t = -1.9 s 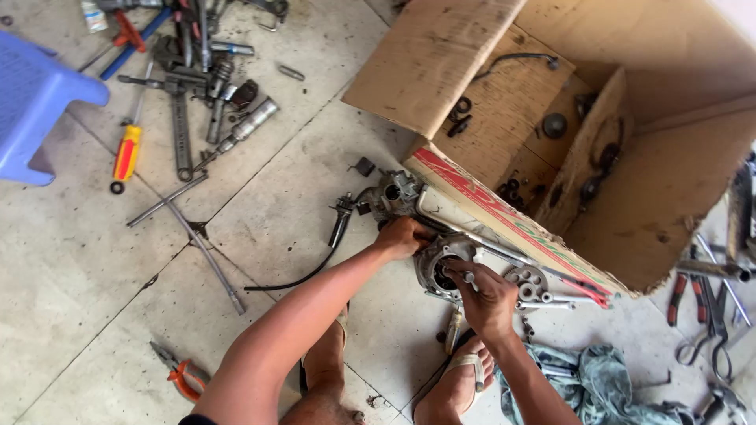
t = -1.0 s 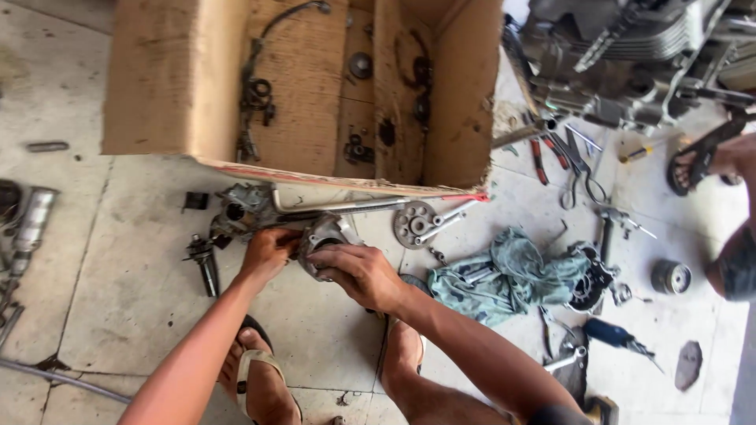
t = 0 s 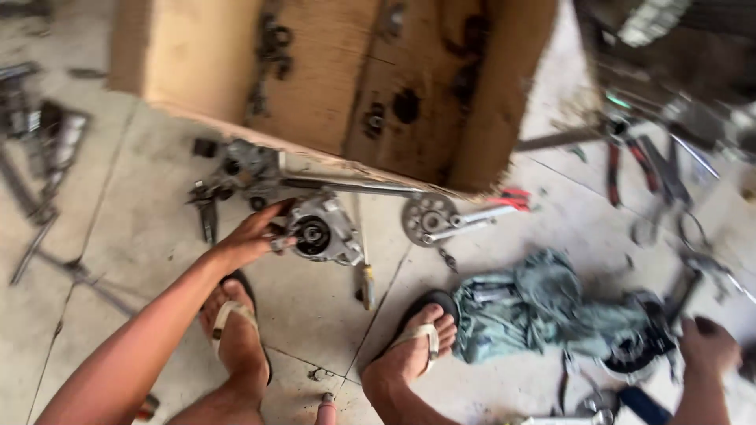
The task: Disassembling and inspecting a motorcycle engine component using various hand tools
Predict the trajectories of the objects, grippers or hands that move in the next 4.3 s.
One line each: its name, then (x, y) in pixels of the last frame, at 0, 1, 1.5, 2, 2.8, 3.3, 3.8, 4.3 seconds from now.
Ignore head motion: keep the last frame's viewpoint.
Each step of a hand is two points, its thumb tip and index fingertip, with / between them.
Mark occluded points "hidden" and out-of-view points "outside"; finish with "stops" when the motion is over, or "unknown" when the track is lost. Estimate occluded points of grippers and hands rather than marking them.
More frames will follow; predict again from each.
silver engine cylinder head: (319, 231) (314, 237) (322, 235) (308, 254) (323, 242) (313, 245) (316, 245) (320, 246)
ball-peen hammer: (689, 287) hidden hidden (257, 384) (106, 345) outside outside outside
left hand: (293, 244)/(299, 204) (288, 245)/(292, 206) (304, 247)/(307, 228) (291, 271)/(294, 234) (302, 241)/(307, 236) (287, 242)/(293, 236) stops

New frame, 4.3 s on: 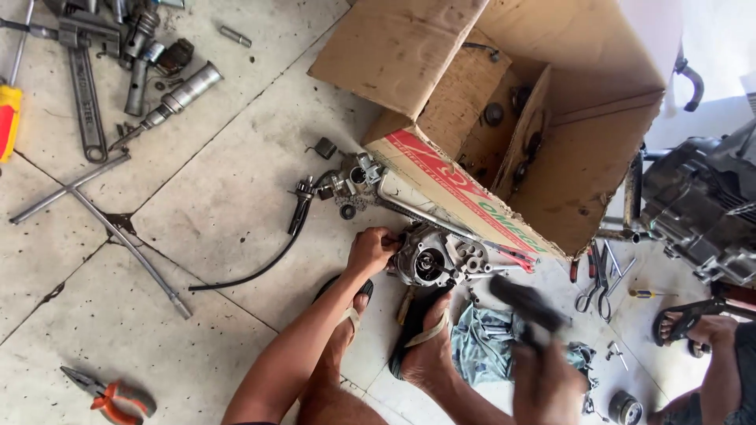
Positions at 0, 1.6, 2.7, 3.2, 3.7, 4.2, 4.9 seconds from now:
silver engine cylinder head: (425, 259) (423, 255) (422, 251) (417, 250) (454, 261) (462, 253) (458, 240)
ball-peen hammer: (532, 316) (500, 289) (488, 282) (483, 285) (507, 307) (499, 300) (509, 312)
long steel bolt: (446, 270) hidden hidden hidden (437, 263) (436, 255) (480, 280)
left hand: (395, 248)/(394, 245) (394, 244)/(393, 242) (393, 237)/(394, 233) (386, 241)/(389, 233) (413, 263)/(435, 255) (426, 265)/(431, 247) (455, 287)/(449, 265)
right hand: (524, 353)/(527, 340) (493, 321)/(498, 323) (483, 312)/(489, 321) (486, 313)/(496, 320) (507, 318)/(514, 332) (492, 313)/(499, 312) (473, 283)/(475, 270)

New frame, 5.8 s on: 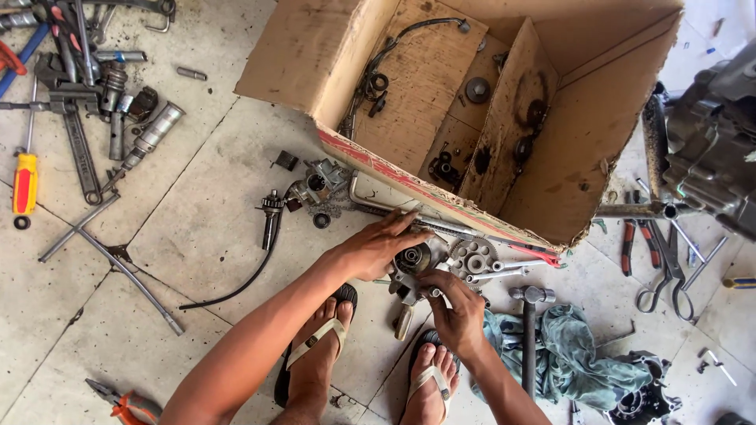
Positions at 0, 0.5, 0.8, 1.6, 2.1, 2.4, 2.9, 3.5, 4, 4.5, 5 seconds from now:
long steel bolt: (430, 292) (425, 284) (417, 276) (438, 270) (436, 270) (437, 268) (435, 264) (435, 270) (433, 267) (435, 264) hidden
left hand: (378, 262)/(428, 231) (421, 304)/(393, 236) (391, 306)/(410, 232) (403, 303)/(411, 236) (408, 302)/(411, 235) (405, 300)/(409, 236) (405, 301)/(406, 236) (407, 303)/(408, 238) (409, 300)/(419, 242) (412, 298)/(413, 236) (407, 300)/(413, 238)
right hand: (428, 296)/(420, 285) (425, 286)/(417, 265) (414, 272)/(408, 267) (416, 265)/(428, 261) (432, 263)/(424, 264) (431, 262)/(426, 262) (424, 262)/(421, 260) (421, 267)/(426, 258) (428, 272)/(426, 257) (423, 268)/(435, 260) (446, 271)/(425, 257)

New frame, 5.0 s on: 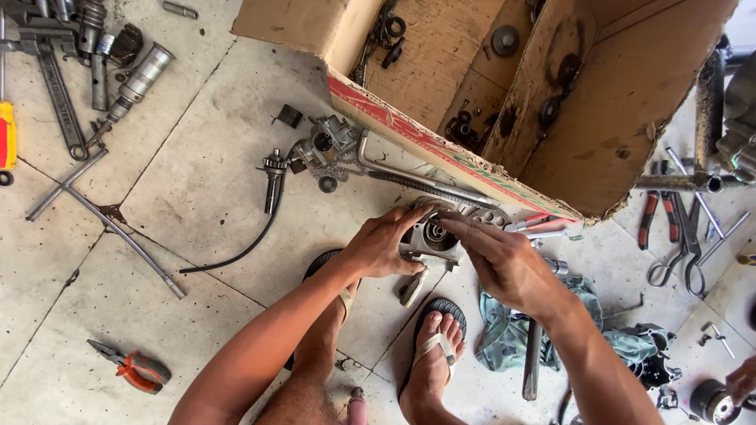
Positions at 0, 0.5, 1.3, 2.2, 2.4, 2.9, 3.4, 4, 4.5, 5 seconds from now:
silver engine cylinder head: (433, 235) (432, 233) (433, 233) (430, 231) (431, 227) (429, 229) (425, 235) (426, 238) (430, 233) (417, 239)
stained cardboard box flap: (543, 83) (543, 83) (543, 83) (543, 83) (543, 83) (543, 83) (543, 83) (543, 83) (543, 83) (549, 67)
left hand: (420, 269)/(428, 204) (420, 268)/(428, 200) (429, 250)/(435, 209) (428, 235)/(436, 223) (423, 238)/(436, 221) (426, 234)/(437, 223) (431, 248)/(434, 199) (423, 244)/(428, 208) (435, 238)/(445, 225) outside
right hand: (468, 244)/(446, 227) (460, 231)/(440, 236) (448, 233)/(453, 233) (456, 253)/(452, 236) (446, 247)/(444, 224) (450, 246)/(455, 243) (457, 252)/(455, 237) (466, 255)/(443, 226) (456, 261)/(444, 239) (496, 101)/(483, 95)

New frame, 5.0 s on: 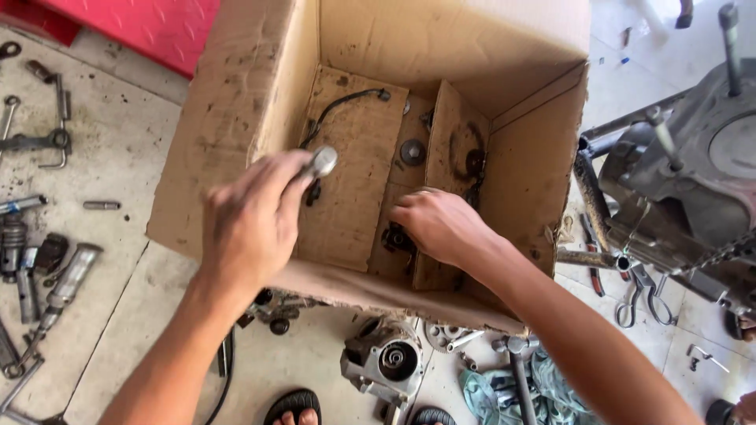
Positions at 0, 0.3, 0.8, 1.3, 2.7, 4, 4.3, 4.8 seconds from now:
long steel bolt: (317, 165) (350, 181) (346, 163) (342, 197) (387, 213) (428, 361) (416, 356) (405, 361)
stained cardboard box flap: (452, 177) (478, 196) (467, 172) (469, 163) (452, 177) stops
left hand: (305, 184)/(310, 167) (317, 191)/(327, 178) (312, 183)/(321, 172) (303, 210)/(312, 210) (361, 213)/(364, 214) (373, 357)/(380, 337) (381, 363)/(385, 330) (389, 355)/(388, 325)
right hand: (413, 223)/(400, 218) (461, 217)/(458, 213) (426, 203)/(423, 213) (418, 206)/(422, 212) (421, 213)/(411, 205) (416, 369)/(416, 365) (406, 360)/(406, 352) (397, 360)/(391, 355)

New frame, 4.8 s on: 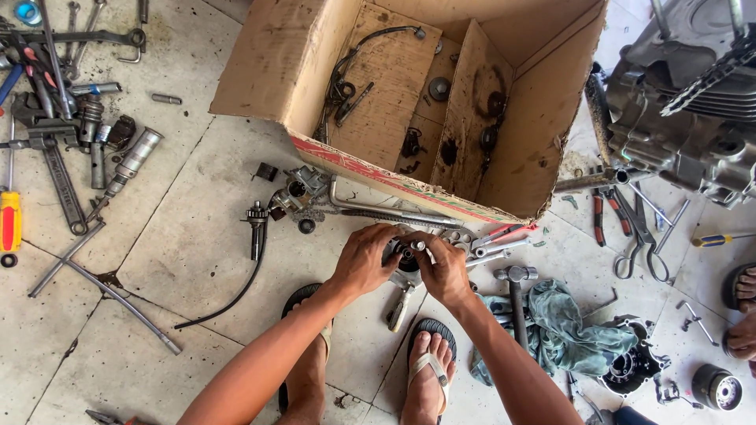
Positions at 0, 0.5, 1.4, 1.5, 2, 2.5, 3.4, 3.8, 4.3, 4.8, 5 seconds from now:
left hand: (401, 256)/(403, 231) (404, 254)/(405, 246) (404, 251)/(406, 240) (405, 250)/(406, 241) (407, 256)/(408, 225) (404, 246)/(405, 239) (401, 245)/(403, 244) (408, 226)/(401, 233) (404, 244)/(428, 228) (402, 241)/(414, 236) (407, 241)/(416, 235)
right hand: (411, 247)/(407, 238) (401, 250)/(411, 240) (408, 252)/(412, 241) (409, 251)/(410, 241) (415, 248)/(411, 242) (416, 251)/(411, 240) (420, 258)/(404, 249) (445, 278)/(440, 269) (454, 244)/(449, 234) (423, 247)/(417, 244) (432, 244)/(414, 243)

